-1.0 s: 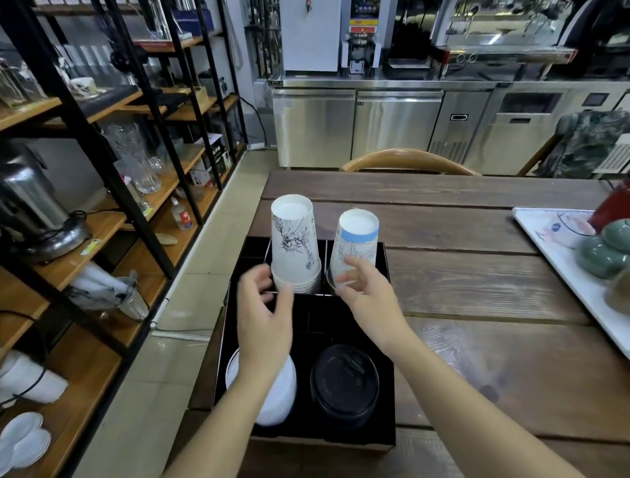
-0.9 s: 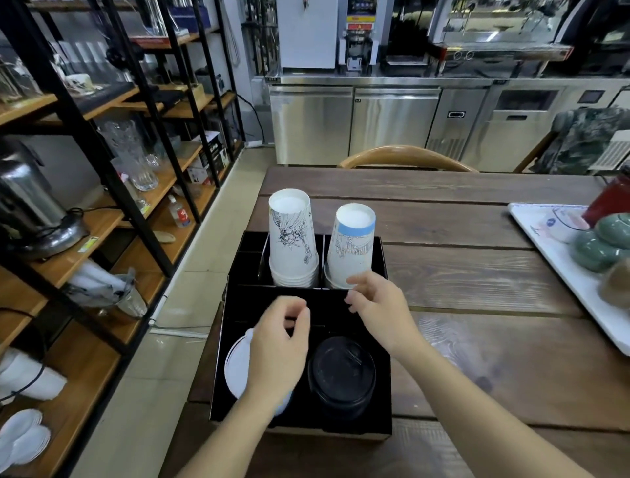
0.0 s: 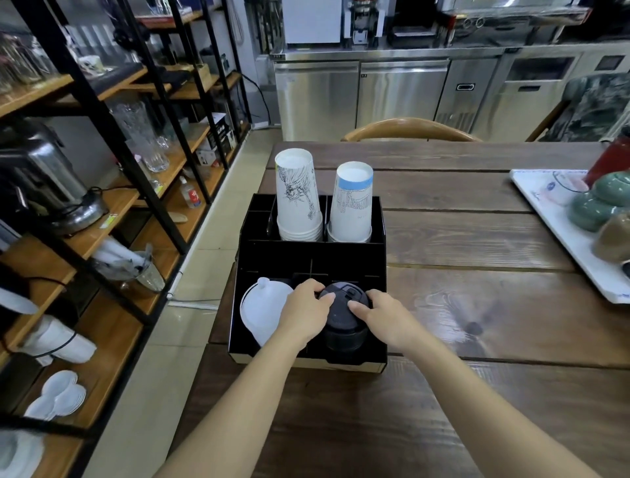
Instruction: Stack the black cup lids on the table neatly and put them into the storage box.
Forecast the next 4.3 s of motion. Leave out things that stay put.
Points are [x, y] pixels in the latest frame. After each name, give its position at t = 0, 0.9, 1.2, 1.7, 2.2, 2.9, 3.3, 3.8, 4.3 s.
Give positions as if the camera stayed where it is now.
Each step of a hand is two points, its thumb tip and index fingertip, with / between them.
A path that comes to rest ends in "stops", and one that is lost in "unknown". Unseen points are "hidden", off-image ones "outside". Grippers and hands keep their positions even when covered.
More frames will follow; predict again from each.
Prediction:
left hand: [331, 289]/[325, 285] [333, 299]/[333, 301] [313, 278]/[309, 273] [250, 303]/[243, 313] [254, 298]/[252, 300] [260, 285]/[263, 289] [270, 288]/[266, 284] [262, 289]/[263, 291] [260, 282]/[262, 284]
right hand: [349, 297]/[356, 308] [353, 288]/[362, 306] [353, 276]/[368, 289] [284, 278]/[300, 288] [289, 281]/[294, 289] [287, 279]/[297, 288] [291, 279]/[296, 289] [278, 281]/[296, 288] [288, 274]/[297, 286]

